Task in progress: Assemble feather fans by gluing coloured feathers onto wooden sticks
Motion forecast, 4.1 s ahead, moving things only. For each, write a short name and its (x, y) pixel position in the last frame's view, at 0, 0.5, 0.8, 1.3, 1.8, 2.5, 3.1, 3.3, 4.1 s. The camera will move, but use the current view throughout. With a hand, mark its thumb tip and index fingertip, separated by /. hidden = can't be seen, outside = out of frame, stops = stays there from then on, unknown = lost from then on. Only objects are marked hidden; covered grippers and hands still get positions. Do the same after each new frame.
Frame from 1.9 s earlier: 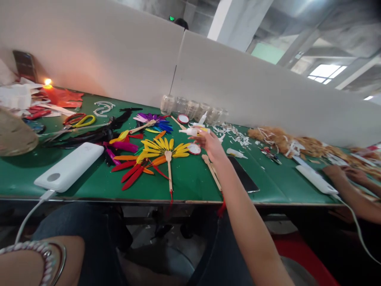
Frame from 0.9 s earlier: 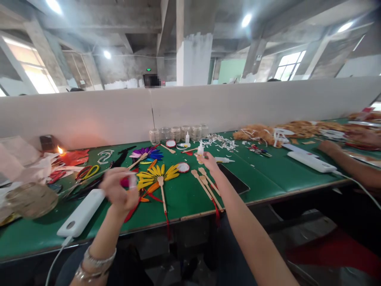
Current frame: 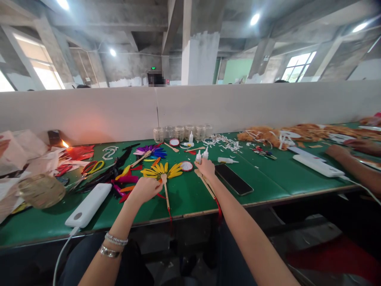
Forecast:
left hand: (162, 182)/(154, 193) (162, 181)/(155, 191) (161, 180)/(155, 189) (161, 179)/(156, 187) (161, 180)/(158, 185) stops
right hand: (195, 162)/(199, 164) (194, 161)/(199, 163) (184, 165)/(187, 166) (187, 167)/(185, 167) (189, 168)/(185, 165) (186, 166)/(185, 165) (184, 166)/(187, 167) (187, 168)/(185, 165) (188, 166)/(184, 165)

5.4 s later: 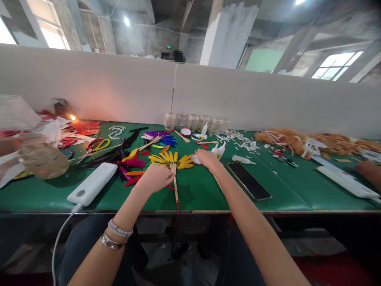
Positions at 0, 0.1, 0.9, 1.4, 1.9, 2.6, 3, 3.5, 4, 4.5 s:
left hand: (174, 172)/(167, 177) (173, 171)/(164, 178) (175, 165)/(170, 175) (167, 154)/(172, 167) unknown
right hand: (198, 154)/(198, 155) (197, 153)/(198, 156) (194, 146)/(201, 152) (169, 153)/(175, 162) (168, 154)/(172, 163) (175, 155)/(179, 163) (169, 159)/(174, 165) (170, 158)/(176, 164) stops

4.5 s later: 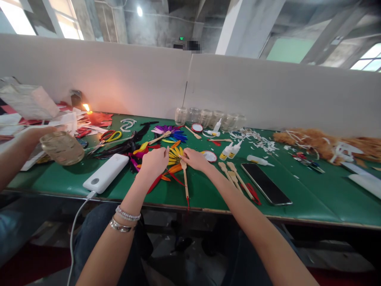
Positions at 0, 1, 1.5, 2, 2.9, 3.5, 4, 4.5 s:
left hand: (169, 148)/(165, 158) (180, 145)/(176, 159) unknown
right hand: (181, 156)/(186, 158) (183, 146)/(182, 155) (177, 152)/(177, 158) (179, 152)/(179, 157) (182, 150)/(183, 158) (211, 152)/(213, 158) (205, 148)/(207, 153) (186, 158)/(187, 163)

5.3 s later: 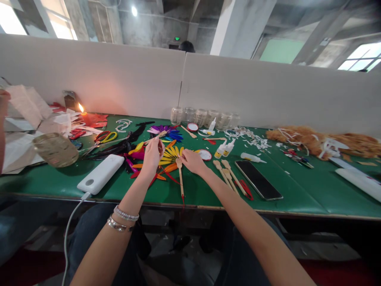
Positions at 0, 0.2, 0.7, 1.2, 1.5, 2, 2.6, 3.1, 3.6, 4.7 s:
left hand: (160, 135)/(161, 147) (160, 135)/(162, 147) (159, 135)/(161, 147) (160, 136)/(161, 147) (156, 131)/(157, 145) (151, 129)/(152, 142) (150, 129)/(151, 142) (124, 120)/(126, 133) (113, 117)/(115, 132) (121, 118)/(122, 133)
right hand: (179, 155)/(183, 160) (180, 156)/(183, 159) (181, 155)/(184, 159) (181, 153)/(184, 157) (186, 144)/(189, 151) (173, 146)/(173, 145) (172, 145)/(172, 146) (172, 146)/(173, 148) (174, 144)/(170, 144) (179, 151)/(183, 157)

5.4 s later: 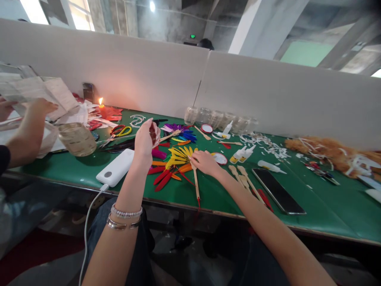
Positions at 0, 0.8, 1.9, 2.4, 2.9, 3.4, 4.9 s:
yellow feather fan with wooden handle: (193, 164) (193, 164) (205, 147) (198, 143) (189, 125) (177, 129) (184, 132)
left hand: (154, 114)/(153, 131) (157, 118)/(158, 131) (168, 124)/(166, 137) (193, 156)/(191, 151) (194, 170)/(190, 167) unknown
right hand: (191, 157)/(194, 163) (207, 143)/(209, 150) (211, 166)/(210, 174) (204, 161)/(205, 169) (184, 129)/(186, 129) (168, 128)/(170, 131) (273, 176)/(273, 166)

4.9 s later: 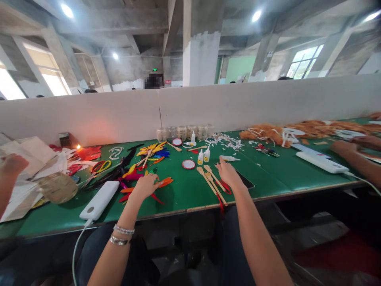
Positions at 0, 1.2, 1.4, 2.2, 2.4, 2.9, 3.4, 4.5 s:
wooden stick with red tassel: (215, 177) (215, 177) (215, 177) (215, 177) (215, 177) (214, 177) (221, 179) (179, 182)
left hand: (162, 182)/(159, 181) (174, 184)/(172, 173) (179, 189)/(175, 178) (194, 217)/(192, 215) (184, 187)/(181, 187) (192, 205)/(190, 188) (197, 207)/(202, 205) (158, 165)/(164, 164)
right hand: (218, 166)/(218, 158) (220, 169)/(215, 162) (217, 166)/(215, 169) (213, 178)/(219, 181) (213, 180)/(218, 186) (218, 183)/(220, 189) (226, 186)/(231, 191) (186, 186)/(193, 195)

